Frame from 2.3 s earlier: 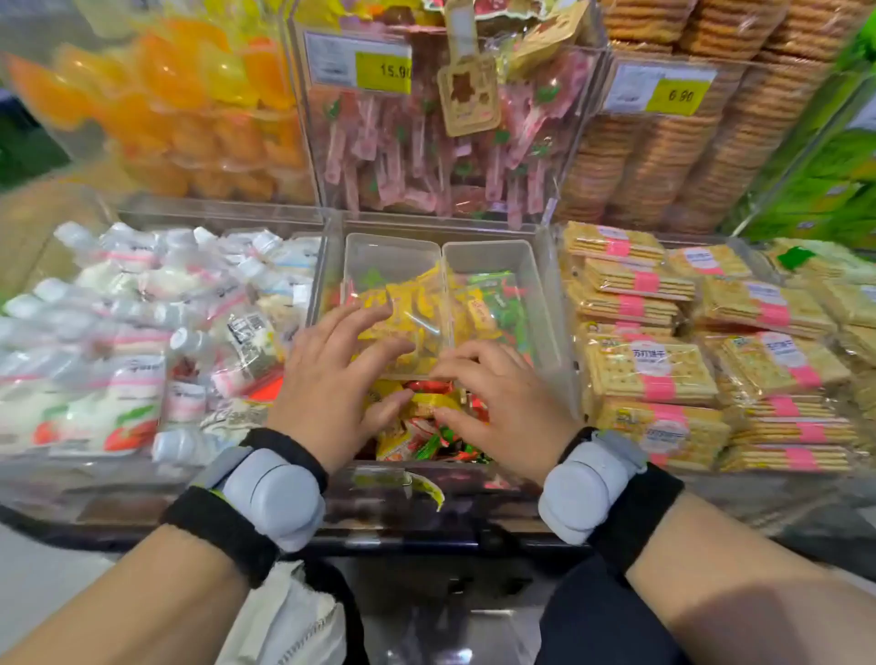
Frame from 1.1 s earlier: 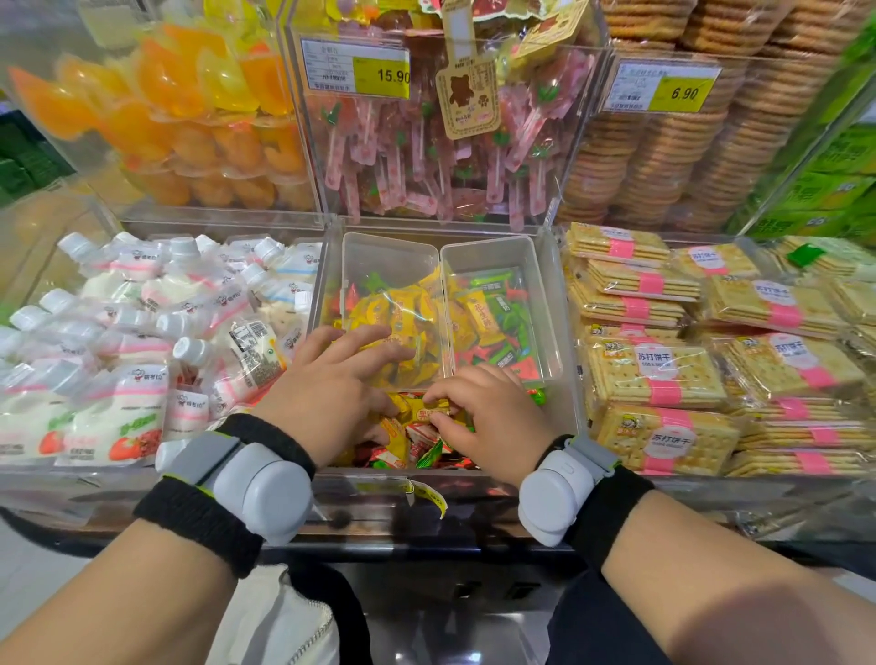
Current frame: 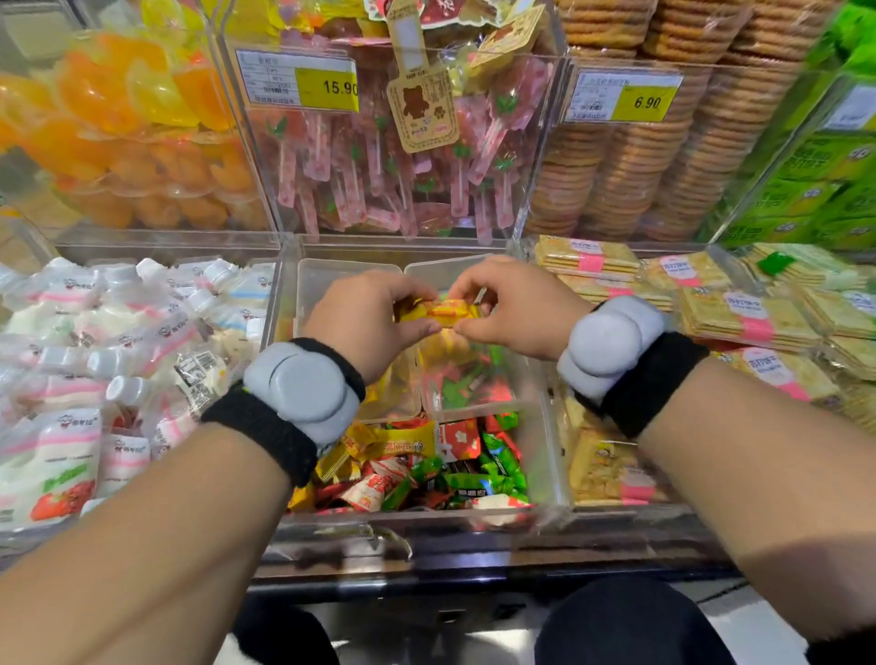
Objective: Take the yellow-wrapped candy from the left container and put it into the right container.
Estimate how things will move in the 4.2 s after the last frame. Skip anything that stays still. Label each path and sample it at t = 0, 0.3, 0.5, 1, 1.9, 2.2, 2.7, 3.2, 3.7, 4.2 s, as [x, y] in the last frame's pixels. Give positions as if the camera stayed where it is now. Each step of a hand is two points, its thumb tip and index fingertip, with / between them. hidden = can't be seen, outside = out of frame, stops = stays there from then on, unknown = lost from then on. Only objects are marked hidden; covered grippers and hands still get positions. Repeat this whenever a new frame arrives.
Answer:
yellow-wrapped candy: [441, 311] [456, 287] [451, 294] [446, 315] [439, 312] [441, 340] [434, 385] stops
yellow-wrapped candy: hidden hidden hidden hidden [404, 445] [404, 445] [404, 445] [404, 445] [419, 427] [463, 355]
left hand: [440, 321]/[438, 293] [441, 297]/[449, 275] [437, 308]/[437, 281] [430, 309]/[429, 306] [434, 330]/[434, 318] [390, 395]/[385, 388] [377, 458]/[377, 439] [368, 473]/[364, 467] [407, 429]/[407, 428] [455, 370]/[459, 350]
right hand: [453, 324]/[447, 301] [464, 299]/[455, 278] [461, 303]/[451, 283] [465, 302]/[452, 298] [441, 302]/[458, 312] [436, 290]/[437, 294] [426, 327]/[409, 318] [417, 433]/[393, 426] [405, 460]/[394, 418] [458, 366]/[476, 337]

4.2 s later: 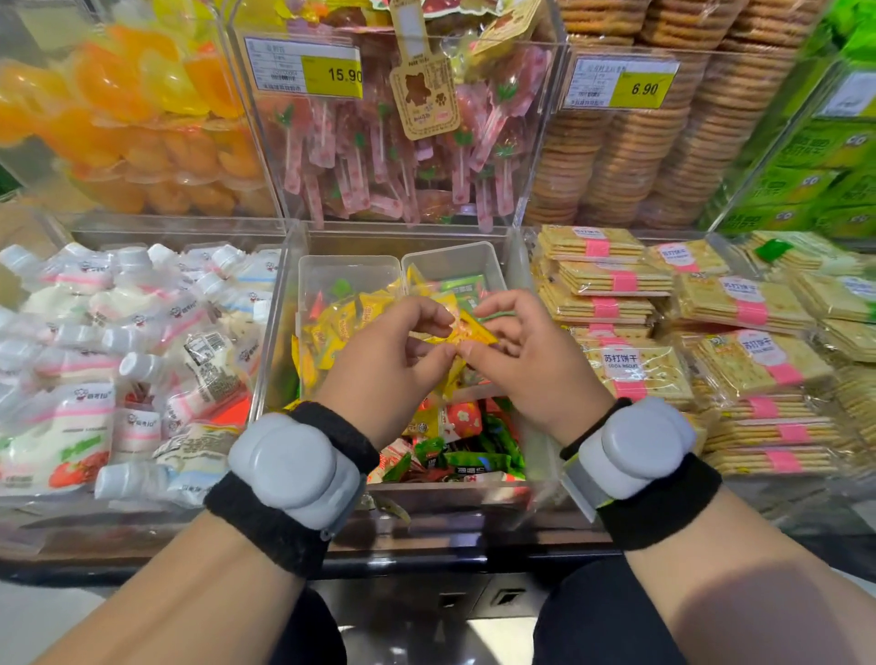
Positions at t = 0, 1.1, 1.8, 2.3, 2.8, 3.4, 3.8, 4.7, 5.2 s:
yellow-wrapped candy: [463, 333] [469, 362] [472, 358] [463, 363] [466, 344] [466, 344] [466, 344] hidden hidden
yellow-wrapped candy: hidden hidden hidden [414, 427] [414, 427] [414, 427] [414, 427] [473, 327] [487, 337]
left hand: [454, 346]/[458, 326] [435, 374]/[450, 378] [428, 392]/[443, 389] [401, 415]/[408, 411] [409, 437]/[427, 414] [414, 436]/[424, 412] [420, 436]/[420, 416] [450, 372]/[444, 316] [460, 364]/[487, 311]
right hand: [457, 342]/[474, 314] [457, 346]/[473, 329] [459, 356]/[459, 331] [436, 372]/[430, 357] [423, 434]/[407, 411] [432, 433]/[439, 436] [438, 428]/[443, 433] [501, 324]/[501, 329] [490, 349]/[492, 323]

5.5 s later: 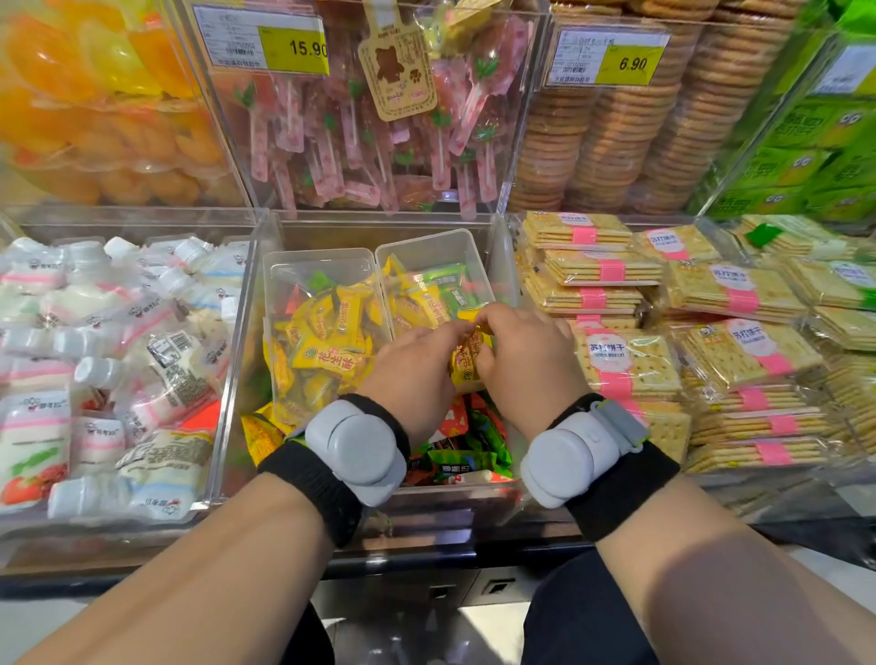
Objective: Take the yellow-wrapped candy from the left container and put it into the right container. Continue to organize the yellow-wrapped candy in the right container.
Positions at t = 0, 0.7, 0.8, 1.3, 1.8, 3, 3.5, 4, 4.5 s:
yellow-wrapped candy: hidden hidden hidden hidden [293, 435] [326, 430] [411, 353] [441, 334] [427, 360]
left hand: [432, 365]/[470, 314] [452, 367]/[450, 332] [429, 369]/[431, 326] [278, 407]/[266, 376] [247, 445]/[261, 421] [279, 430]/[285, 392] [383, 380]/[388, 349] [410, 392]/[422, 355] [401, 408]/[413, 366]
right hand: [488, 339]/[480, 323] [479, 356]/[475, 350] [477, 356]/[472, 346] [386, 373]/[366, 348] [311, 468]/[332, 458] [346, 405]/[340, 405] [428, 307]/[422, 310] [446, 288]/[444, 293] [419, 343]/[417, 324]

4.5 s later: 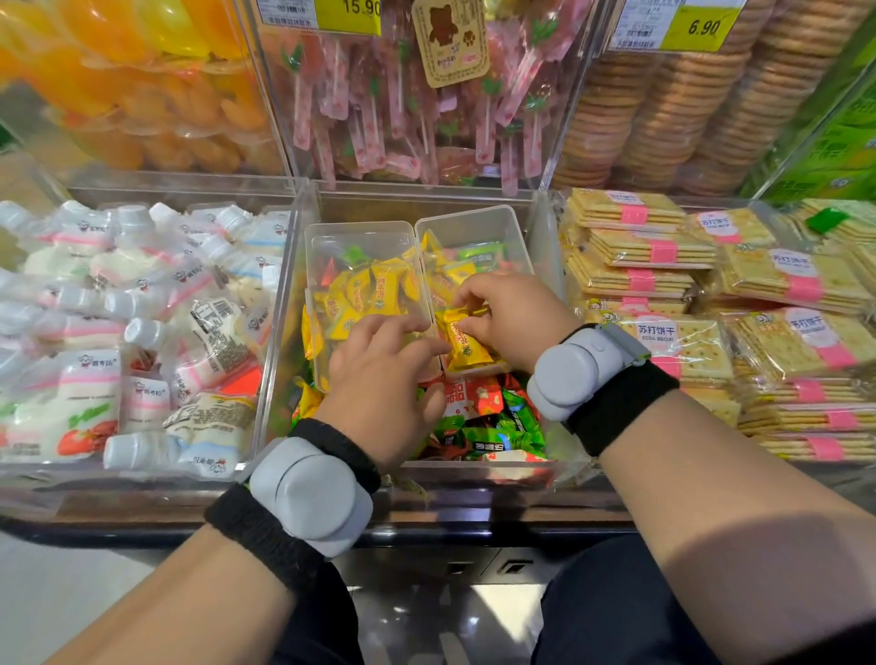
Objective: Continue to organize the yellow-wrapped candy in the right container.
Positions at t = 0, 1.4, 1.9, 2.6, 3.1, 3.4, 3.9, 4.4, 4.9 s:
clear plastic box with hinged lid: [426, 293] [419, 292] [431, 283] [435, 269] [438, 267] [441, 268] [435, 271] [433, 279] [418, 298]
handful of yellow-wrapped candies: hidden hidden [336, 317] [354, 292] [370, 288] [368, 290] [371, 303] [312, 276] [334, 256]
left hand: [440, 384]/[452, 342] [315, 338]/[290, 272] [304, 345]/[312, 294] [431, 354]/[407, 278] [406, 360]/[392, 300] [398, 365]/[385, 310] [391, 353]/[377, 303] [353, 298]/[315, 280] [367, 289]/[330, 256]
right hand: [457, 320]/[455, 301] [407, 375]/[414, 369] [416, 350]/[423, 346] [412, 333]/[430, 335] [417, 334]/[428, 331] [419, 337]/[430, 334] [417, 340]/[428, 339] [418, 355]/[420, 357] [413, 379]/[409, 377]

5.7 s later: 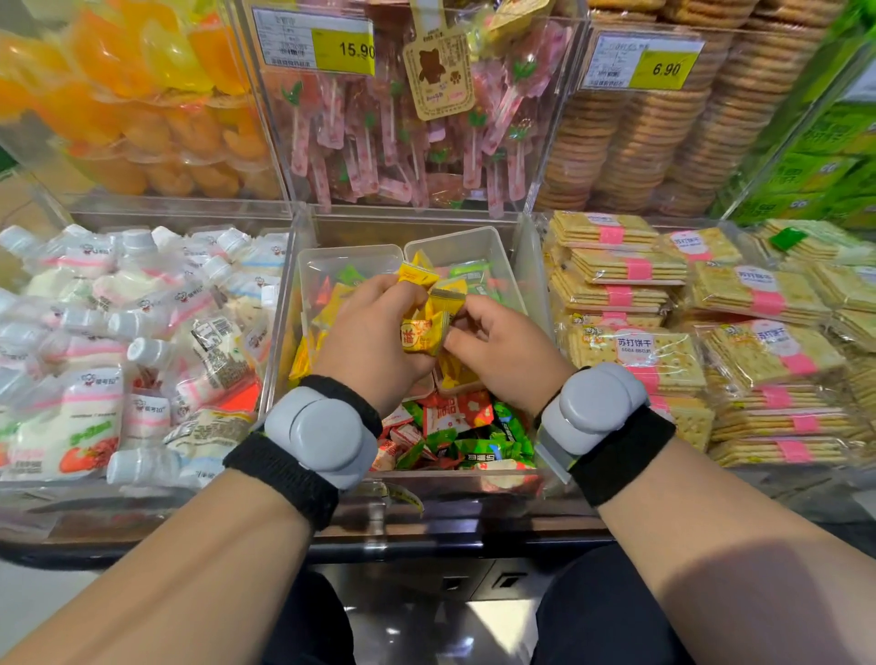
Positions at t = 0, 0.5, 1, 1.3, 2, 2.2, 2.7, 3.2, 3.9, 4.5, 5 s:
handful of yellow-wrapped candies: [430, 307] [445, 294] [457, 282] [457, 286] [456, 291] [455, 287] [452, 288] [460, 271] [469, 274] [461, 284] [461, 289]
left hand: [425, 356]/[420, 306] [424, 336]/[440, 274] [443, 328]/[446, 263] [452, 331]/[453, 275] [459, 326]/[455, 277] [459, 328]/[455, 267] [477, 329]/[451, 256] [433, 284]/[451, 247] [442, 292]/[456, 269] [427, 304]/[458, 276] [431, 345]/[468, 299]
right hand: [437, 331]/[435, 328] [461, 293]/[473, 295] [472, 270]/[494, 278] [468, 277]/[494, 281] [477, 266]/[486, 285] [474, 251]/[482, 285] [455, 285]/[477, 291] [503, 234]/[522, 256] [503, 240]/[520, 250] [490, 262]/[504, 265] [496, 288]/[492, 285]

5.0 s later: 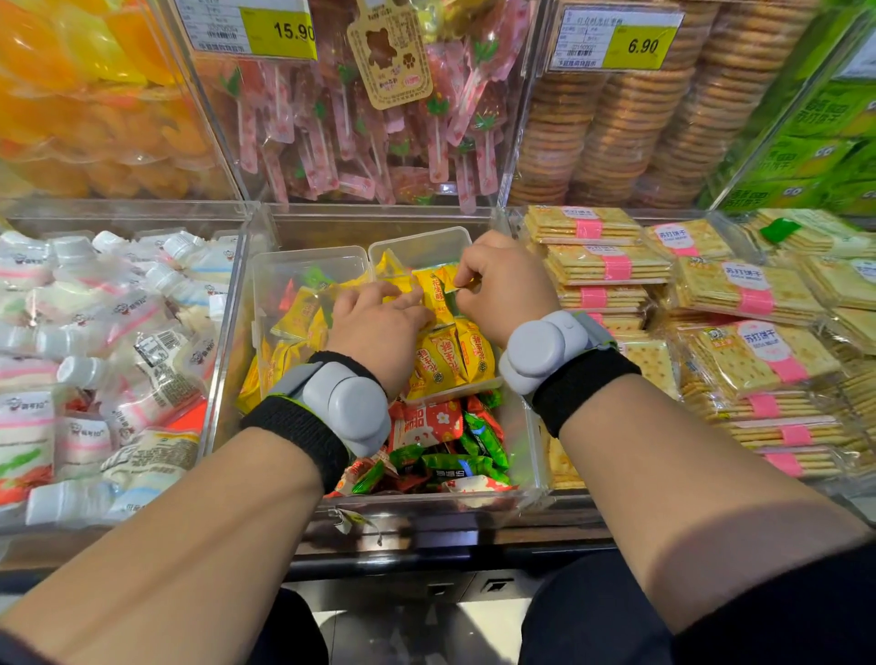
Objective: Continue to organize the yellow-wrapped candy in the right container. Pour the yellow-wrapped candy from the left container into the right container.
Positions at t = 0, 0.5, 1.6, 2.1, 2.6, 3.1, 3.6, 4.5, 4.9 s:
yellow-wrapped candy: hidden hidden [272, 457] [260, 458] [284, 459] [343, 384] [400, 296] [397, 293] [392, 292]
left hand: [399, 352]/[437, 302] [352, 376]/[376, 339] [254, 444]/[264, 433] [243, 440]/[256, 417] [268, 438]/[268, 426] [308, 364]/[310, 325] [385, 320]/[372, 273] [399, 334]/[389, 283] [397, 342]/[391, 288]
right hand: [466, 290]/[462, 287] [473, 276]/[468, 290] [309, 450]/[295, 444] [270, 470]/[317, 493] [261, 479]/[295, 461] [336, 396]/[346, 386] [415, 312]/[439, 290] [409, 321]/[414, 311] [413, 324]/[412, 310]

